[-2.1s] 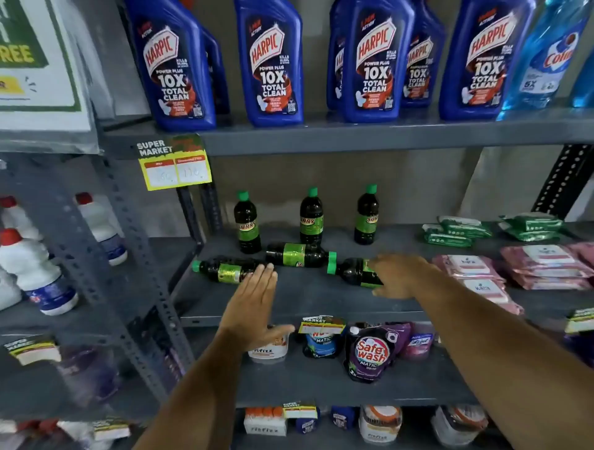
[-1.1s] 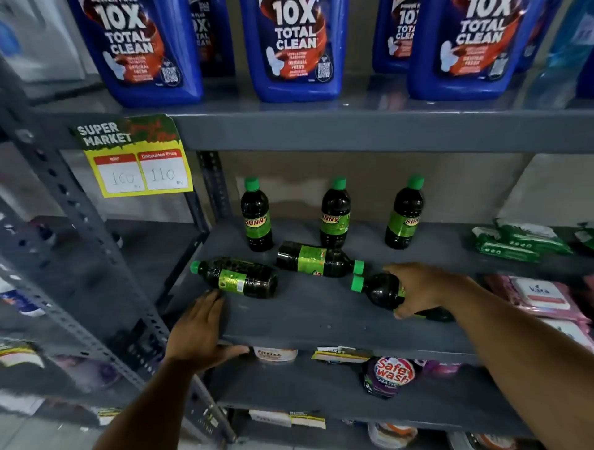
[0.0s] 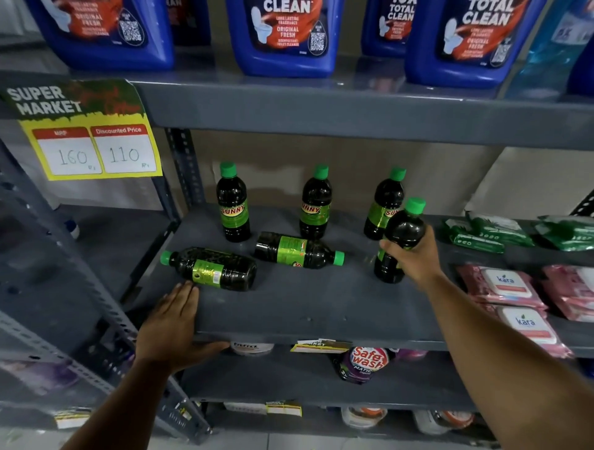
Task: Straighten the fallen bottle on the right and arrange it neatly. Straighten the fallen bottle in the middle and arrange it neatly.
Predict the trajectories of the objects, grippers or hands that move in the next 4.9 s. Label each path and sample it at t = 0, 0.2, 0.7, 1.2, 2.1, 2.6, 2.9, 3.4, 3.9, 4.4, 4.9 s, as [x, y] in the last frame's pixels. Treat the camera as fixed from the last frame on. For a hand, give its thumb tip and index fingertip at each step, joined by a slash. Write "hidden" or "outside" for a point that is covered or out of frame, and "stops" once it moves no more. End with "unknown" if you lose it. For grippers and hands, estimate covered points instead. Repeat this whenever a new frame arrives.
dark bottle with green cap and label: [297, 251] [297, 251] [297, 251] [297, 251] [297, 251] [297, 251] [297, 251] [295, 246] [306, 229] [311, 228] [319, 240]
right hand: [381, 246]/[407, 228] [380, 249]/[401, 234] [380, 261]/[406, 239] [378, 274]/[401, 255] [378, 268]/[415, 247] [372, 266]/[404, 259] [328, 283]/[351, 251] [332, 254]/[333, 239] [308, 202]/[307, 195] [307, 230]/[314, 180] [313, 255]/[329, 202]

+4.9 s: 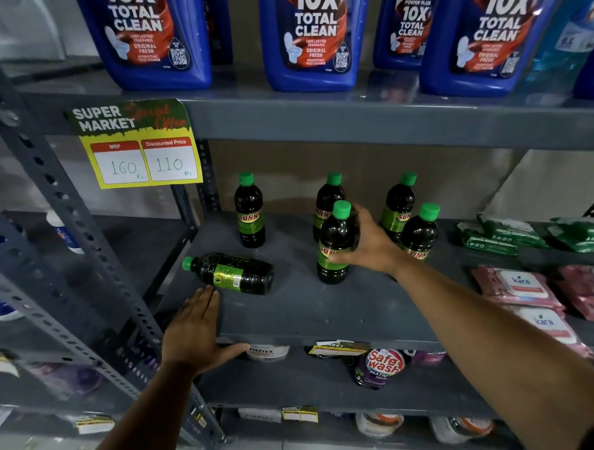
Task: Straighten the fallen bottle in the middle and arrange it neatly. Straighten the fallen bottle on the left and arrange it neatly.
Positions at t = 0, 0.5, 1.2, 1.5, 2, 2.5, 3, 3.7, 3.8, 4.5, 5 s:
dark bottle with green cap and label: [419, 238] [419, 238] [419, 238] [419, 238] [419, 238] [419, 238] [419, 238] [421, 262] [424, 271] [431, 287] [431, 287]
dark bottle with green cap and label: [230, 274] [230, 274] [227, 273] [237, 250] stops
left hand: [247, 349]/[213, 303] [250, 344]/[215, 303] [244, 342]/[214, 294] [243, 343]/[214, 298] [243, 344]/[214, 299] [243, 344]/[214, 299] [241, 341]/[209, 284] stops
right hand: [330, 258]/[344, 208] [324, 266]/[361, 233] [235, 293]/[243, 257] [232, 264]/[241, 260] [243, 273]/[244, 249] [249, 279]/[255, 241] [373, 274]/[417, 266] [397, 290]/[425, 270] [398, 301]/[426, 279] [333, 327]/[358, 285] [322, 277]/[341, 250]

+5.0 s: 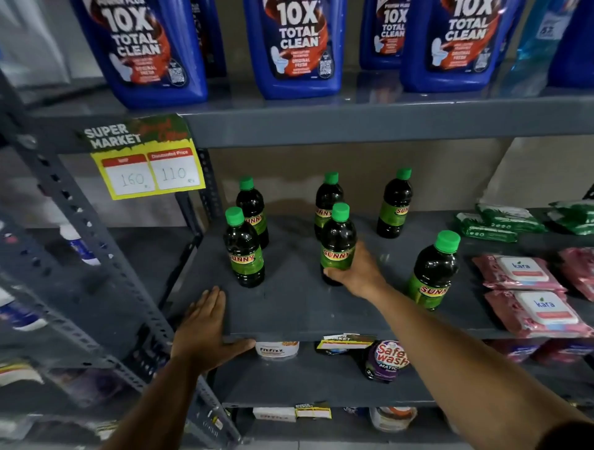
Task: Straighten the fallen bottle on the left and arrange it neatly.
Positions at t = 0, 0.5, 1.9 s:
dark bottle with green cap and label: [338, 245] [338, 279] [340, 278]
dark bottle with green cap and label: [243, 249] [243, 249] [243, 281]
right hand: [325, 273]/[342, 246] [323, 313]/[342, 276] [242, 311]/[250, 284]

